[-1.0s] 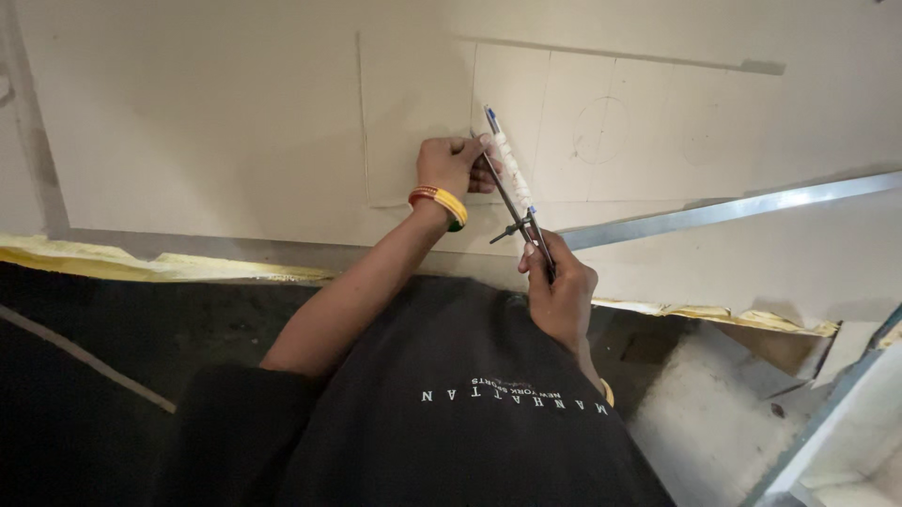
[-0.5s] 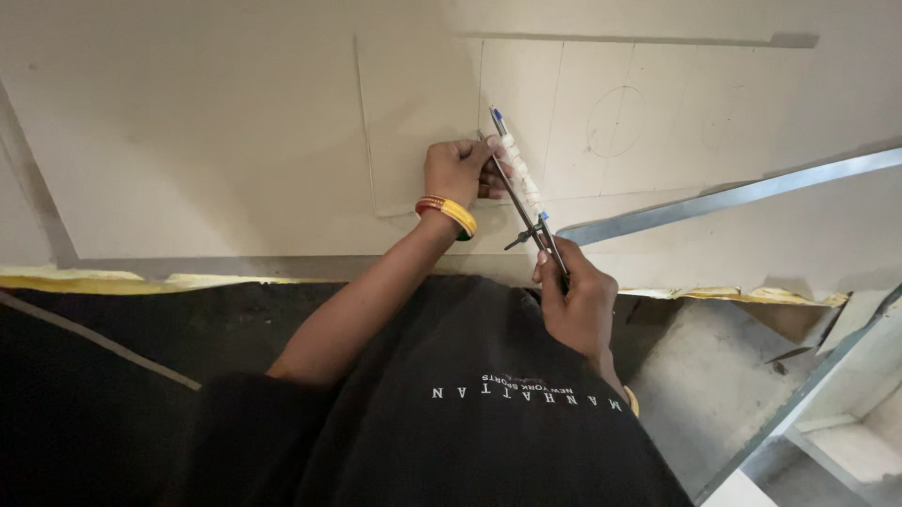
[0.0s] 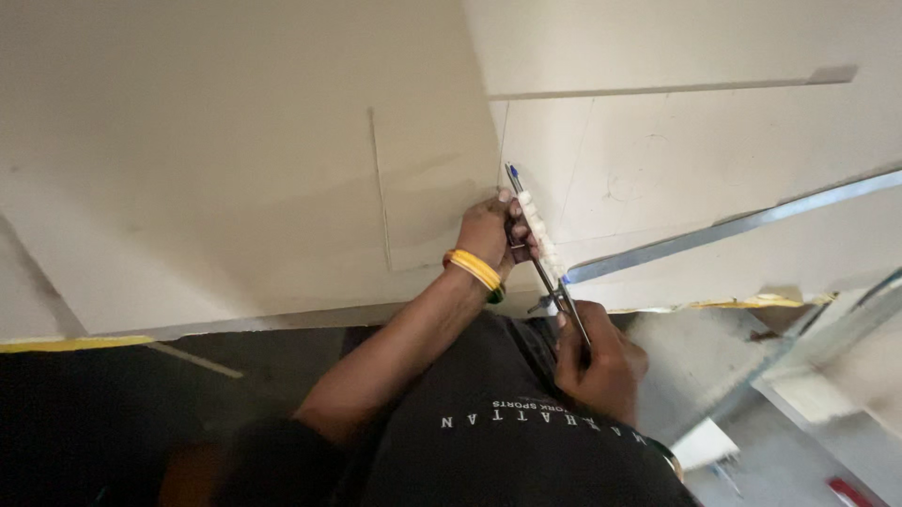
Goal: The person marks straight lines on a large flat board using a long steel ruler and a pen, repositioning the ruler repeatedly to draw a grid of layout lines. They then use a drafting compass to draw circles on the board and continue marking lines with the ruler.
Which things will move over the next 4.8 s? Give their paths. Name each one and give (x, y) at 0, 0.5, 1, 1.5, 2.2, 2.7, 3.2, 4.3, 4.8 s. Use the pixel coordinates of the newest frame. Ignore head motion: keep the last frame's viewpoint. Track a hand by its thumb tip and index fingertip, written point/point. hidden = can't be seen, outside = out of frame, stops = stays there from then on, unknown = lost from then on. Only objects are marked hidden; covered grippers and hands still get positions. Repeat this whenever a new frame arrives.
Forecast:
metal drafting compass with taped pen: (547, 275) (559, 242) (584, 135) (609, 204) (558, 196) (566, 207) (577, 192) hidden hidden
left hand: (509, 186)/(516, 213) (514, 165)/(519, 184) (511, 117)/(535, 125) (436, 170)/(454, 169) (537, 156)/(551, 159) (541, 153)/(557, 168) (391, 160)/(406, 132) (355, 185)/(320, 144) (414, 195)/(395, 166)
right hand: (566, 319)/(565, 312) (564, 299)/(584, 275) (641, 209)/(615, 186) (641, 222)/(640, 206) (560, 227)/(567, 219) (585, 267)/(577, 246) (603, 192)/(638, 189) unknown

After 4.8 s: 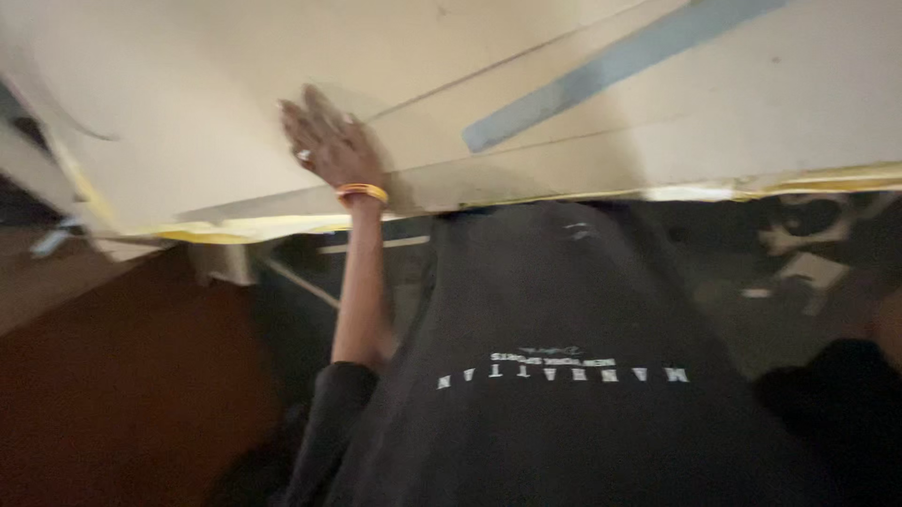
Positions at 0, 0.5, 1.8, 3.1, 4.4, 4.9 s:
small rectangular beige board: (465, 21) (465, 21) (465, 21) (465, 21) outside (365, 53)
ballpoint pen with blue cap: hidden hidden outside outside outside (606, 20)
left hand: (342, 115)/(301, 87) (335, 128)/(296, 100) (334, 135)/(295, 111) (336, 133)/(296, 110) (277, 94)/(246, 76) (222, 157)/(189, 143)

